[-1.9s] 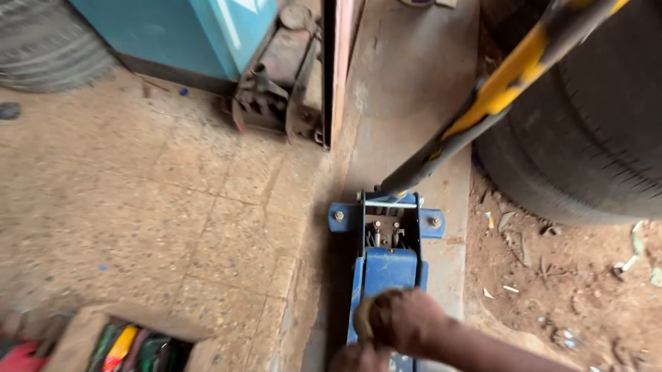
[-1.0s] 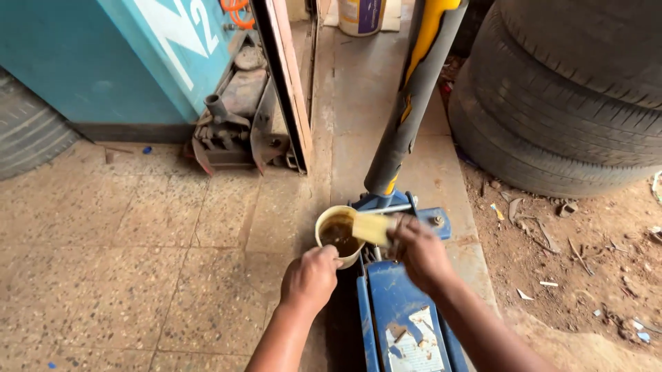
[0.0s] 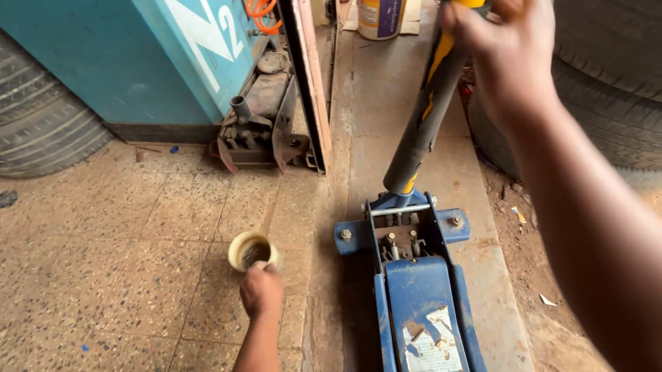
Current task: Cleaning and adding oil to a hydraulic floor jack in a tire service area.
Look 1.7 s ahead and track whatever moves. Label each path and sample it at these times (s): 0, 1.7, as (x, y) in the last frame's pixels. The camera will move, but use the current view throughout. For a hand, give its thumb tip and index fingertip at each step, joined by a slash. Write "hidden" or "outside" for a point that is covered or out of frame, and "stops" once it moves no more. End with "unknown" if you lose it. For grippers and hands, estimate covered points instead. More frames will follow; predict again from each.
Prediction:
blue hydraulic floor jack: (419, 302) (538, 344)
yellow jack handle with black foam sleeve: (439, 72) (510, 79)
left hand: (271, 265)/(271, 268) (599, 39)/(574, 49)
right hand: (448, 24)/outside outside

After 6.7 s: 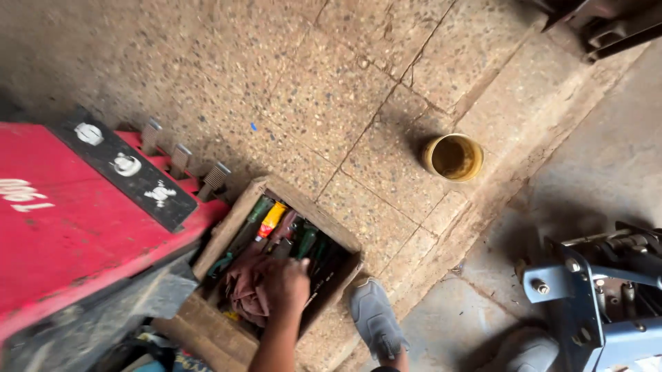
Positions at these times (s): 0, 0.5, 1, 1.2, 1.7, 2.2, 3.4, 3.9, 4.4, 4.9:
steel T-handle socket wrench: hidden (258, 350) outside outside outside outside (656, 189) (624, 197) (629, 202) (614, 196)
left hand: (307, 263)/(299, 267) outside outside/(314, 369) (607, 308)/(565, 245) outside outside outside/(650, 195) (635, 200)/(612, 197) (640, 203)/(613, 204) (623, 192)/(596, 195)

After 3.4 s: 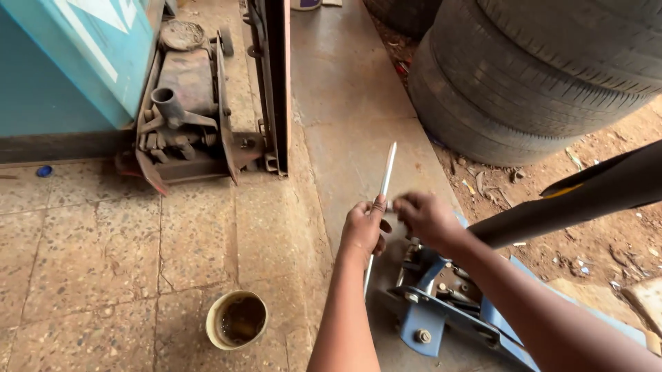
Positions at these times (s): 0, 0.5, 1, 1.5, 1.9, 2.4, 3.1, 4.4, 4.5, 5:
yellow jack handle with black foam sleeve: (579, 198) (579, 198) (591, 163) (603, 123) stops
steel T-handle socket wrench: (381, 207) (389, 217) (398, 215) (395, 214) (393, 235) (400, 229) (395, 233) (399, 219) stops
left hand: (384, 193)/(387, 211) (394, 214)/(386, 223) (400, 212)/(394, 225) (392, 209)/(387, 225) (378, 231)/(383, 263) (389, 244)/(386, 268) (402, 249)/(405, 256) (397, 221)/(399, 213) (402, 223)/(401, 213) (406, 220)/(402, 213)
right hand: (395, 204)/(394, 206) (649, 243)/(628, 235) unknown

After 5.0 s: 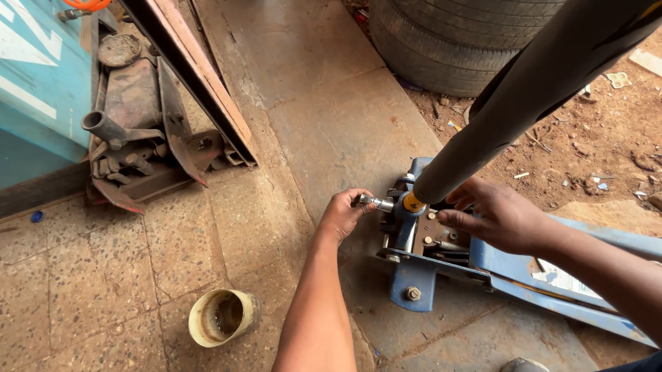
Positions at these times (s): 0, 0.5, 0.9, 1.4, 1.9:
steel T-handle socket wrench: (366, 202) (371, 203) (369, 205) (350, 192) (307, 212)
left hand: (377, 205)/(374, 198) (378, 202)/(377, 198) (362, 192)/(367, 195) (353, 197)/(352, 198) (384, 205)/(383, 206)
right hand: (440, 215)/(448, 193) (436, 221)/(442, 195) (440, 226)/(444, 203) (443, 221)/(450, 195) (464, 159)/(465, 101)

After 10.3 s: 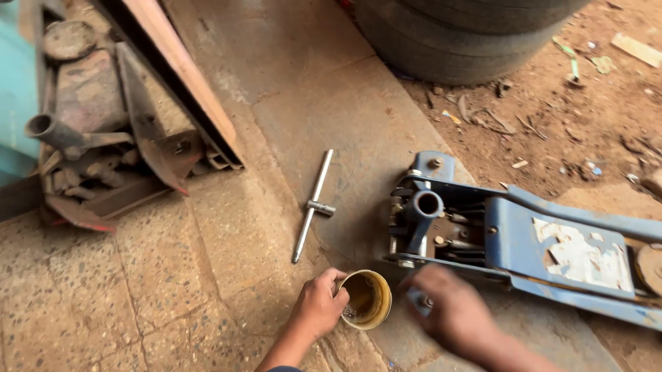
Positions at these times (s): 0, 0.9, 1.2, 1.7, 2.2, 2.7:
small cream plastic cup: (363, 300) (366, 290) (362, 285) (353, 297) (350, 289) (346, 289)
yellow sponge: hidden hidden hidden (365, 287) (380, 279) (424, 221)
left hand: (346, 291)/(344, 279) (354, 294)/(350, 277) (348, 286)/(345, 274) (341, 297)/(339, 270) (329, 292)/(328, 269) (327, 290)/(324, 270)
right hand: (406, 300)/(408, 282) (362, 319)/(359, 309) (352, 318)/(359, 305) (366, 301)/(368, 288) (393, 280)/(390, 268) (432, 236)/(432, 233)

